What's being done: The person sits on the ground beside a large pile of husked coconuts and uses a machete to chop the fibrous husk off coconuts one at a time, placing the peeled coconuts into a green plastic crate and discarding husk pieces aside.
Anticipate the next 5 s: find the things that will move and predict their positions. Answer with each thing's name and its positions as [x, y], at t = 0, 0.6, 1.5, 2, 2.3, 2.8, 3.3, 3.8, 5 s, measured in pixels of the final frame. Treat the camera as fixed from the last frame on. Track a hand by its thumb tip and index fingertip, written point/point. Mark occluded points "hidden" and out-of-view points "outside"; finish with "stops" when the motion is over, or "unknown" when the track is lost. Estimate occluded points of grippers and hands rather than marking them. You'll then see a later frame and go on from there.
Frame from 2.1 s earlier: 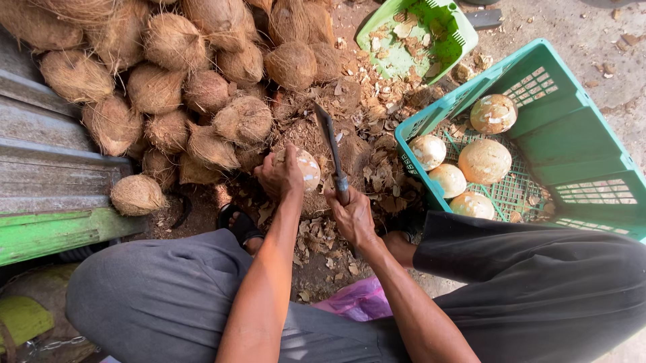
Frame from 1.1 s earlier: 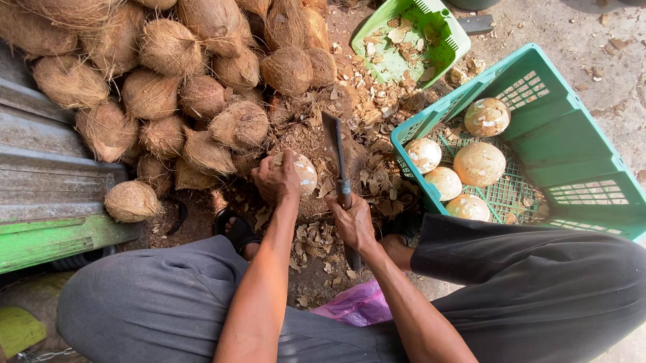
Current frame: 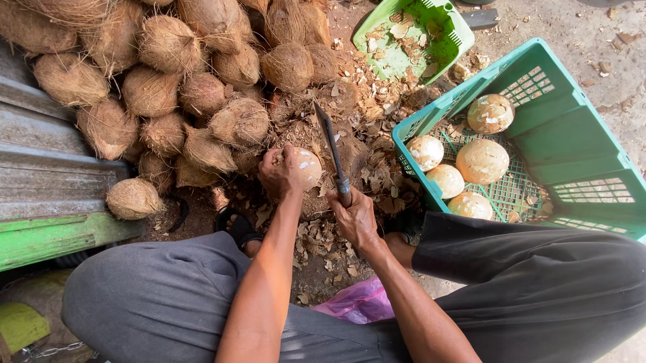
machete: [340, 178] [346, 186] [330, 183] [332, 183] [337, 182] [336, 182] [327, 172] [328, 191] [337, 176]
left hand: [288, 143]/[280, 152] [299, 145]/[288, 144] [283, 144]/[274, 156] [282, 144]/[277, 155] [284, 144]/[274, 151] [282, 148]/[272, 151] [295, 158]/[273, 158] [293, 141]/[276, 159] [293, 141]/[270, 143]
right hand: [332, 196]/[346, 211] [348, 202]/[359, 206] [326, 197]/[338, 210] [329, 199]/[342, 212] [326, 197]/[340, 211] [327, 198]/[341, 210] [316, 191]/[331, 202] [325, 201]/[335, 214] [324, 189]/[334, 195]

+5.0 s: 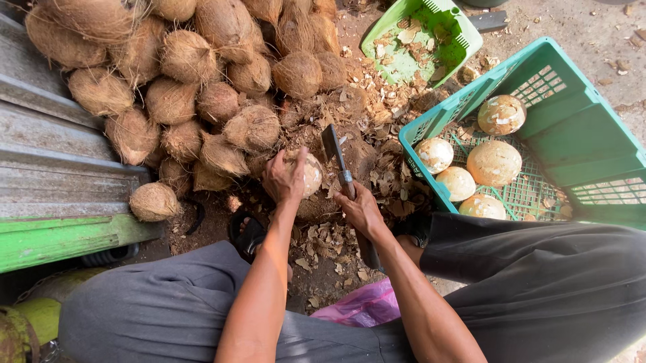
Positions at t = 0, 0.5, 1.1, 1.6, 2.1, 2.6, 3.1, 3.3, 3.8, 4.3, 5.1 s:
left hand: [303, 145]/[282, 147] [283, 151]/[294, 159] [292, 154]/[297, 154] [297, 153]/[304, 159] [295, 151]/[298, 151] [296, 155]/[301, 157] [293, 155]/[293, 152] [293, 155]/[295, 153] [295, 154]/[300, 155] [295, 155]/[296, 152] [290, 160]/[295, 161]
right hand: [334, 191]/[343, 198] [332, 197]/[339, 207] [338, 188]/[353, 205] [337, 191]/[349, 205] [332, 195]/[342, 207] [334, 195]/[346, 208] [348, 194]/[357, 204] [343, 190]/[345, 197] [332, 195]/[345, 210] [339, 202]/[349, 213] [341, 193]/[353, 206]

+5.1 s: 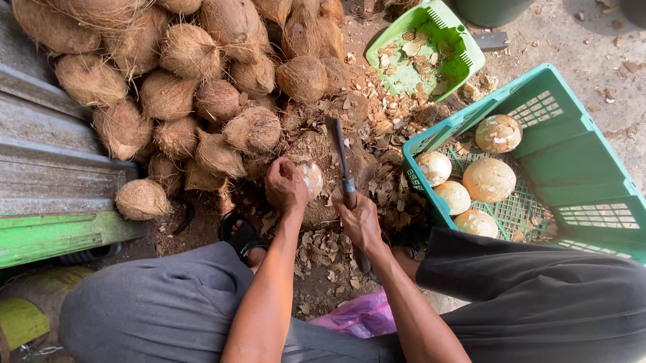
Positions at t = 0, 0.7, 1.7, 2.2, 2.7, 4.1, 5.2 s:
machete: [347, 183] [341, 192] [338, 198] [349, 195] [342, 184] [329, 191] [345, 185]
left hand: [286, 163]/[290, 165] [288, 163]/[287, 161] [285, 164]/[288, 166] [284, 150]/[290, 156] [313, 170]/[280, 148] [281, 152]/[271, 161] [291, 149]/[278, 152]
right hand: [336, 199]/[348, 213] [331, 207]/[340, 217] [334, 206]/[338, 218] [345, 213]/[358, 221] [331, 202]/[344, 211] [327, 208]/[335, 219] [334, 202]/[350, 213]

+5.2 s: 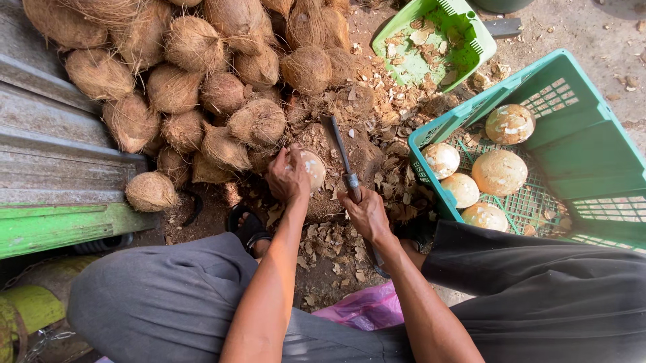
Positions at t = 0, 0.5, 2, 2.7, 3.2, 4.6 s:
left hand: [297, 144]/[284, 147] [290, 142]/[284, 153] [291, 137]/[297, 154] [299, 138]/[297, 147] [294, 139]/[293, 144] [288, 142]/[295, 156]

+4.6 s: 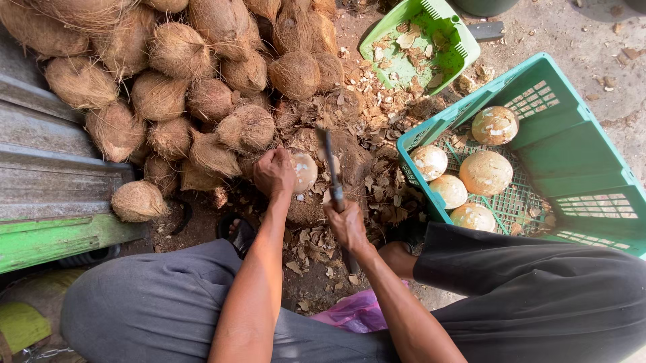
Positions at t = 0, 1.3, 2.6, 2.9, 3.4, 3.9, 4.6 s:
machete: [336, 189] [336, 181] [338, 188] [341, 176] [337, 190] [349, 184] [343, 194]
left hand: [278, 145]/[285, 159] [301, 138]/[291, 146] [294, 139]/[272, 141] [291, 141]/[282, 158] [302, 154]/[269, 131] [290, 138]/[297, 159] [292, 148]/[297, 161]

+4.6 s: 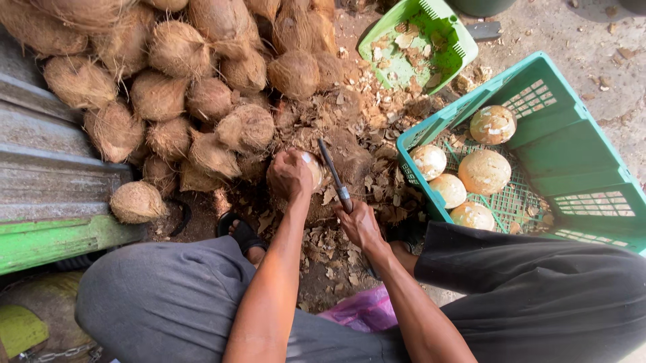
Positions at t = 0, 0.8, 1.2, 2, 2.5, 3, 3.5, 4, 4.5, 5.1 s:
machete: [342, 192] [346, 180] [343, 183] [333, 185] [331, 187] [347, 179] [344, 181] [347, 178] [341, 185] [332, 193]
left hand: [292, 146]/[297, 159] [291, 142]/[287, 153] [292, 148]/[287, 155] [296, 150]/[292, 156] [295, 143]/[292, 157] [301, 142]/[289, 142] [293, 147]/[291, 152] [294, 156]/[286, 153] [293, 155]/[287, 152] [287, 143]/[286, 142]
right hand: [336, 203]/[338, 212] [335, 194]/[345, 209] [337, 198]/[339, 209] [333, 202]/[337, 216] [334, 204]/[339, 214] [338, 195]/[346, 205] [335, 202]/[340, 210] [334, 195]/[348, 209] [329, 197]/[335, 212] [323, 210]/[335, 219]

